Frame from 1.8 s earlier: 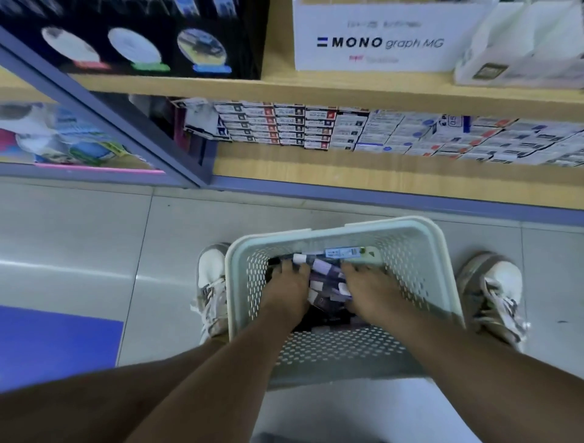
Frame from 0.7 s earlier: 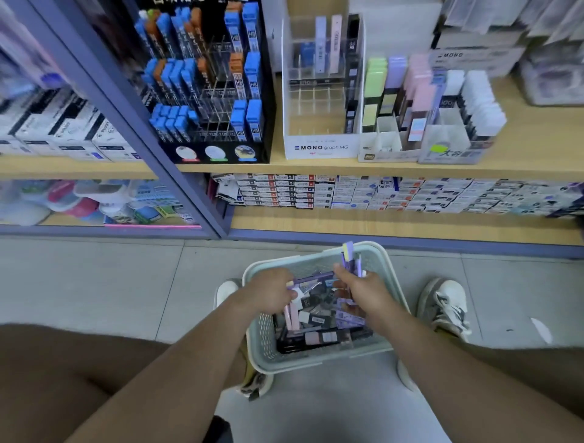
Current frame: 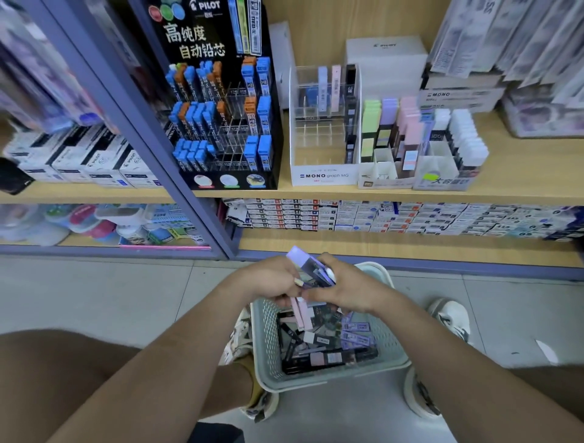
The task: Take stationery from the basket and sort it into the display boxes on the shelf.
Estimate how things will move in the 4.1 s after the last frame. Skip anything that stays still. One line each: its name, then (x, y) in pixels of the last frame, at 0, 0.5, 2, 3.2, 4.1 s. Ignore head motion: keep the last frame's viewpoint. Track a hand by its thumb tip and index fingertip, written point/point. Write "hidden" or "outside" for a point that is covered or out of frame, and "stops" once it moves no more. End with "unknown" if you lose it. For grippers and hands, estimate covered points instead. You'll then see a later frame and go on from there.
bunch of purple and white lead cases: (313, 269) (343, 243) (479, 117) (438, 85) (438, 78)
pink lead case: (305, 313) (299, 263) (369, 111) (331, 61) (337, 92)
pink lead case: (297, 315) (290, 265) (426, 136) (394, 94) (392, 85)
dark lead case with white cap: hidden (322, 255) (453, 160) (410, 118) (410, 109)
left hand: (295, 290)/(302, 296) (293, 246)/(296, 245) (366, 86)/(385, 80) (324, 45)/(329, 44) (340, 76)/(341, 68)
right hand: (300, 293)/(309, 274) (322, 250)/(326, 250) (442, 138)/(445, 141) (406, 94)/(405, 101) (405, 85)/(402, 93)

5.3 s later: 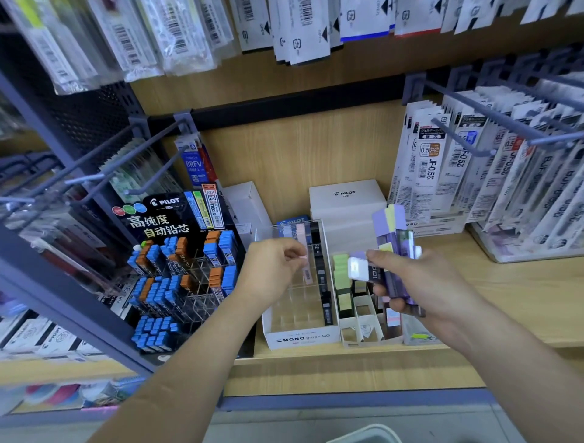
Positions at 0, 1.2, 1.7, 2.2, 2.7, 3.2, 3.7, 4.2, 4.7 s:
bunch of purple and white lead cases: (395, 254) (457, 252) (503, 260) (510, 266) (492, 269) (491, 265) (496, 263) (478, 258) (468, 266)
dark lead case with white cap: (368, 271) (344, 251) (415, 255) (425, 273) (423, 271) stops
dark lead case with lavender cap: hidden hidden hidden hidden (474, 237) (442, 245) (386, 234) (362, 277) (364, 278)
shiny purple lead case: hidden hidden hidden hidden hidden hidden hidden (455, 258) (441, 269)
dark lead case with lavender cap: hidden hidden hidden hidden hidden (470, 225) (484, 233) (471, 232) (455, 238)
left hand: (304, 257)/(305, 254) (330, 252)/(340, 237) (406, 238)/(415, 227) (428, 256)/(428, 249) (470, 218)/(460, 232) (425, 228)/(429, 196) (359, 210)/(375, 207) (359, 262)/(361, 251) (366, 257)/(364, 246)
right hand: (364, 251)/(368, 261) (423, 236)/(428, 247) (471, 253)/(478, 256) (476, 259)/(478, 263) (453, 264)/(457, 271) (458, 250)/(431, 260) (466, 255)/(462, 256) (442, 254)/(444, 254) (433, 267)/(428, 265)

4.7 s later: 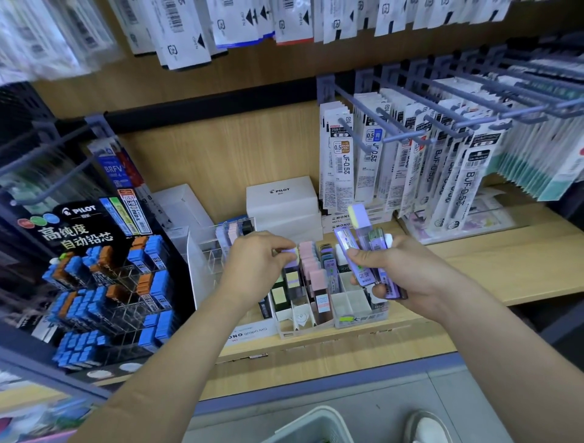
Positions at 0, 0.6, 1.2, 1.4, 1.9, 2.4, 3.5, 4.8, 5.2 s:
bunch of purple and white lead cases: (374, 251) (360, 255) (370, 242) (341, 245) (377, 233) (404, 232) (403, 252) (384, 242) (365, 247)
dark lead case with lavender cap: (291, 270) (294, 281) (294, 282) (294, 282) (294, 282) (294, 282) (294, 282) hidden hidden
shiny purple lead case: (354, 256) (335, 265) (319, 260) (301, 289) (292, 245) (333, 271) (333, 278) stops
dark lead case with lavender cap: (362, 227) (347, 233) (360, 218) (332, 224) (365, 216) (385, 221) (364, 241) (292, 274) (294, 282)
purple lead case with green cap: hidden hidden hidden hidden hidden hidden (398, 246) (374, 237) (351, 241)
dark lead case with white cap: hidden hidden hidden hidden hidden hidden (409, 230) (395, 244) (380, 256)
left hand: (293, 250)/(292, 240) (287, 251)/(289, 254) (302, 262)/(296, 257) (311, 298)/(320, 254) (288, 227)/(284, 219) (341, 249)/(337, 243) (343, 212)/(352, 192) (298, 261)/(294, 254) (286, 274)/(287, 266)
right hand: (344, 255)/(343, 253) (324, 267)/(332, 260) (331, 246)/(337, 246) (301, 249)/(309, 255) (359, 223)/(359, 223) (374, 220)/(378, 217) (367, 243)/(347, 235) (365, 227)/(354, 222) (344, 230)/(343, 229)

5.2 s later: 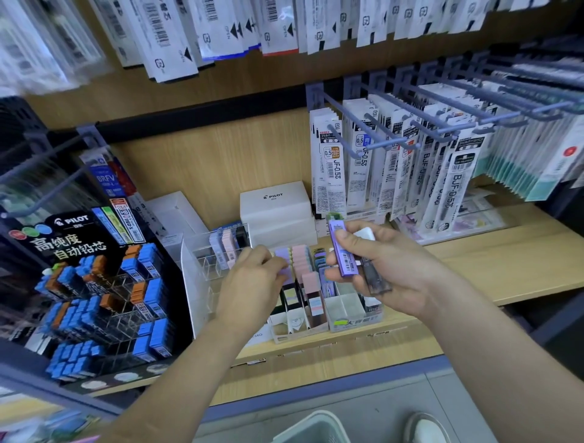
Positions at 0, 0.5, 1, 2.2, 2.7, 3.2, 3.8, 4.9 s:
purple lead case with green cap: (342, 246) (314, 264) (247, 283) (231, 296) (262, 293) (383, 237) (380, 246) (326, 277)
dark lead case with white cap: (370, 259) (349, 270) (342, 250) (245, 290) (234, 296) (333, 253) (343, 271) (342, 277)
left hand: (280, 279)/(281, 271) (286, 249)/(290, 242) (229, 261)/(236, 250) (213, 280)/(222, 270) (221, 268)/(228, 270) (332, 235)/(332, 234) (344, 246)/(344, 246) (327, 257)/(330, 251)
right hand: (334, 235)/(334, 234) (307, 239)/(305, 262) (327, 217)/(307, 241) (237, 283)/(240, 284) (238, 283)/(233, 286) (381, 240)/(377, 204) (377, 245)/(386, 220) (379, 245)/(370, 241)

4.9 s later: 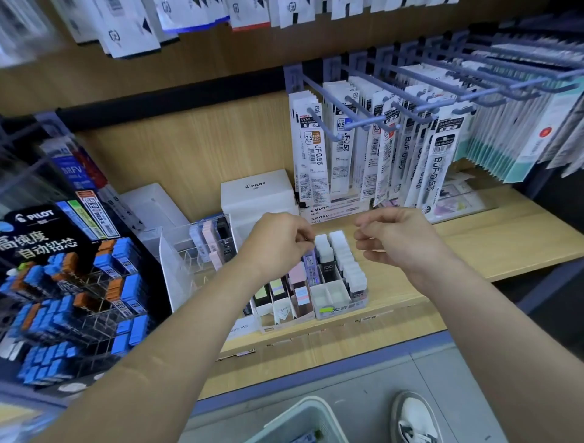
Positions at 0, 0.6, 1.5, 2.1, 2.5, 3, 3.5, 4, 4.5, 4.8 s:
purple lead case with green cap: (311, 265) (315, 278) (311, 272) (311, 272) (311, 272) (311, 272) (311, 272) hidden hidden hidden
bunch of purple and dark lead cases: hidden hidden hidden hidden outside outside (274, 425) (243, 334) (236, 318) (245, 319)
slim black lead case: hidden hidden hidden hidden hidden hidden outside (205, 335) (208, 340) (226, 353)
slim gray lead case: hidden hidden hidden hidden hidden outside outside (193, 381) (179, 289) (190, 295)
shiny purple lead case: hidden hidden hidden hidden hidden outside (279, 370) (237, 280) (228, 266) (229, 268)
left hand: (311, 245)/(314, 239) (307, 248)/(319, 246) outside outside outside outside outside (186, 294)/(195, 297) (183, 283)/(185, 293) (194, 290)/(195, 299)
right hand: (363, 230)/(354, 227) (358, 243)/(349, 240) outside outside outside outside (250, 409)/(253, 418) (193, 311)/(194, 327) (188, 322)/(194, 323) (201, 339)/(211, 326)

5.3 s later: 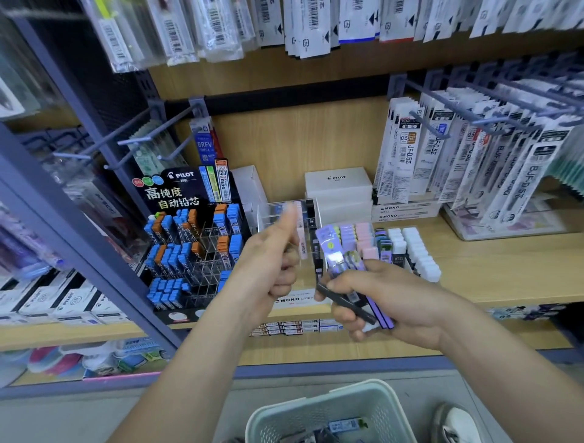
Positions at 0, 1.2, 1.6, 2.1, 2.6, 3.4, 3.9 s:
bunch of purple and dark lead cases: (356, 279) (375, 276) (418, 275) (532, 237) (525, 234) (483, 224) (469, 228)
slim black lead case: (347, 304) (370, 284) (438, 262) (521, 236) (514, 233) (471, 216) (454, 230)
slim gray lead case: hidden (282, 258) (313, 235) (371, 216) (380, 234) (391, 221) hidden
shiny purple lead case: (330, 248) (325, 249) (361, 249) (403, 239) (394, 255) (406, 254) (406, 254)
left hand: (300, 207)/(301, 240) (298, 222)/(302, 237) (341, 230)/(345, 242) (391, 219)/(393, 220) (387, 239)/(380, 240) (399, 220)/(383, 235) (451, 186)/(438, 209)
right hand: (322, 290)/(314, 298) (333, 274)/(339, 271) (372, 274)/(381, 272) (500, 214)/(491, 203) (495, 213)/(486, 198) (470, 201)/(466, 200) (471, 183)/(435, 220)

